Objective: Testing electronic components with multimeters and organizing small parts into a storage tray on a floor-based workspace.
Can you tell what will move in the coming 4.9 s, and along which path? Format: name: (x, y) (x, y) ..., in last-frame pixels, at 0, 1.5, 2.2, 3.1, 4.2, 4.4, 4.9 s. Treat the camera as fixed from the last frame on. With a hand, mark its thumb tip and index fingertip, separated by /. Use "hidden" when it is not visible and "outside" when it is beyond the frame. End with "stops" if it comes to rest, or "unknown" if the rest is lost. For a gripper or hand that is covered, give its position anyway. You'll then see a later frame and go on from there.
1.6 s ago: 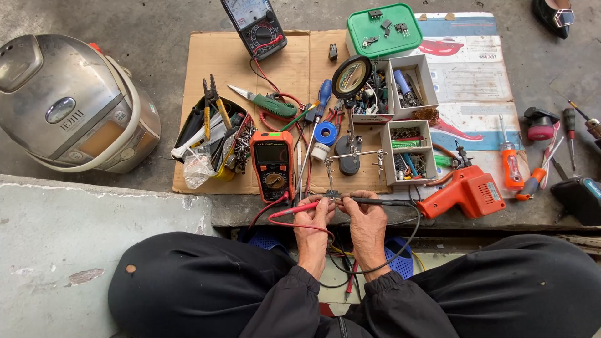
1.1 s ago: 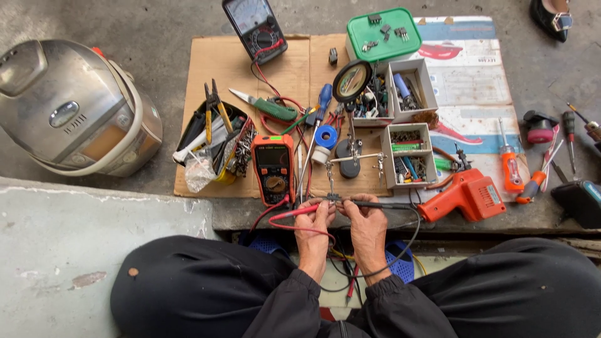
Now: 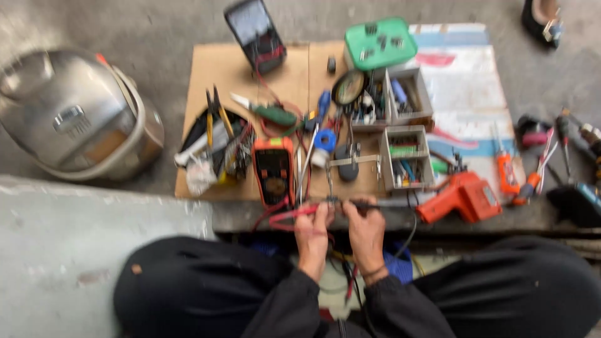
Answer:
right hand: (342, 201)/(346, 204) (345, 202)/(351, 198) (345, 202)/(353, 198) (353, 207)/(358, 201) (345, 196)/(352, 193) (339, 195)/(346, 190) (343, 192)/(343, 195)

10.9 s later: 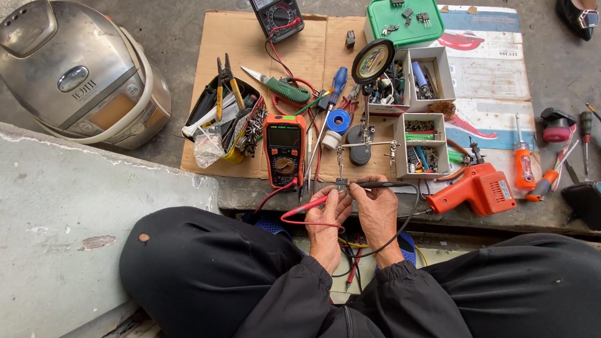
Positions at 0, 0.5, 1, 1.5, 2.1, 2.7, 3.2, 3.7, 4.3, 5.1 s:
red multimeter probe: (313, 203) (313, 203) (314, 203) (314, 202) (317, 202) (327, 211) (347, 202) hidden hidden (337, 212)
black four-pin rectifier chip: (342, 182) (342, 182) (342, 182) (342, 182) (342, 182) (342, 182) (342, 182) (333, 172) (333, 193) (349, 190)
left hand: (329, 189)/(328, 187) (331, 189)/(330, 187) (332, 189)/(331, 186) (334, 189)/(333, 187) (339, 191)/(339, 185) (331, 209)/(336, 189) (334, 183)/(330, 174) (336, 180)/(340, 178) (326, 192)/(329, 188) (331, 185)/(335, 182)
right hand: (353, 186)/(359, 182) (352, 184)/(359, 181) (352, 185)/(359, 181) (352, 186)/(357, 183) (355, 188)/(359, 185) (368, 182)/(367, 172) (366, 183)/(364, 160) (338, 166)/(328, 172) (357, 172)/(340, 176) (366, 190)/(361, 186)

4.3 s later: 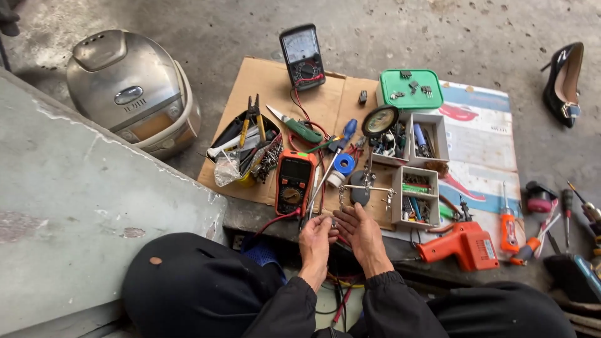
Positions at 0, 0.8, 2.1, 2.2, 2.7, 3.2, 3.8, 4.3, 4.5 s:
black four-pin rectifier chip: (333, 223) (349, 221) (350, 230) (351, 228) (383, 209) (430, 140) (414, 89) (420, 86) (420, 86)
left hand: (328, 221)/(331, 218) (334, 214)/(337, 212) (340, 201)/(335, 209) (340, 200)/(336, 207) (341, 198)/(339, 204) (337, 199)/(339, 208) (333, 213)/(334, 220) (343, 196)/(344, 204) (344, 194)/(344, 202)
right hand: (358, 206)/(341, 208) (365, 221)/(361, 217) (362, 229)/(359, 223) (365, 226)/(364, 220) (397, 206)/(400, 201) (436, 141)/(437, 134) (416, 94)/(416, 90) (495, 51)/(485, 66) (503, 102)/(480, 123)

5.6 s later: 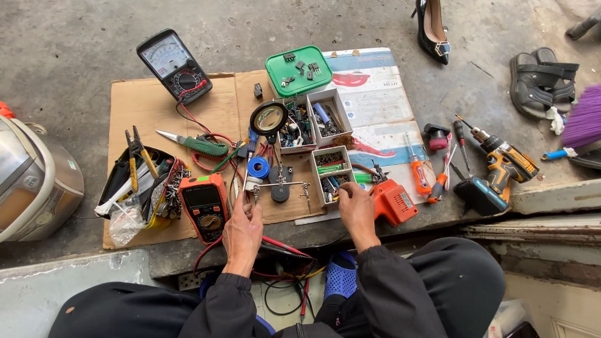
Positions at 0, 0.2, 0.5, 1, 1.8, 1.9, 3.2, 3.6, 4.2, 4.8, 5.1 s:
left hand: (259, 208)/(243, 193) (260, 219)/(241, 200) (268, 239)/(247, 218) (270, 243)/(256, 225) (286, 241)/(288, 232) (287, 241)/(289, 232) (290, 240)/(291, 233) stops
right hand: (338, 192)/(336, 189) (335, 188)/(336, 187) (331, 185)/(334, 186) (343, 181)/(344, 175) (320, 197)/(318, 194) (321, 201)/(318, 193) (321, 190)/(320, 187) (348, 174)/(344, 176) (335, 188)/(341, 172) (331, 188)/(336, 172) (329, 189)/(335, 173)

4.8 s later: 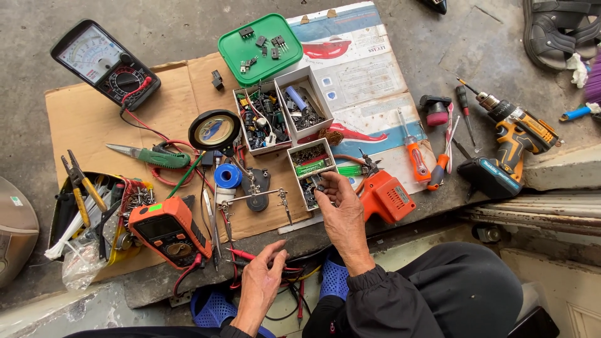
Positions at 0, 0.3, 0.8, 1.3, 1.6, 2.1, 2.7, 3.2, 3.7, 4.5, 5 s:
large white two-compartment parts box: (282, 110) (282, 110) (282, 110) (282, 110) (282, 110) (282, 110) (282, 110) (282, 110) (272, 113) (272, 122) (274, 123)
left hand: (283, 256)/(283, 243) (283, 256)/(283, 243) (284, 256)/(284, 243) (273, 257)/(276, 259) (264, 261)/(266, 260) (261, 270)/(273, 271) (263, 207)/(269, 196) (275, 158)/(267, 143) (290, 146)/(291, 136) (293, 151)/(284, 157) (294, 131)/(295, 127)
right hand: (317, 196)/(321, 176) (315, 197)/(320, 177) (312, 196)/(318, 180) (323, 197)/(321, 202) (308, 224)/(308, 200) (320, 218)/(318, 190) (313, 104)/(330, 54) (320, 104)/(329, 70) (345, 90)/(357, 60) (353, 89)/(369, 57) (345, 96)/(364, 64)

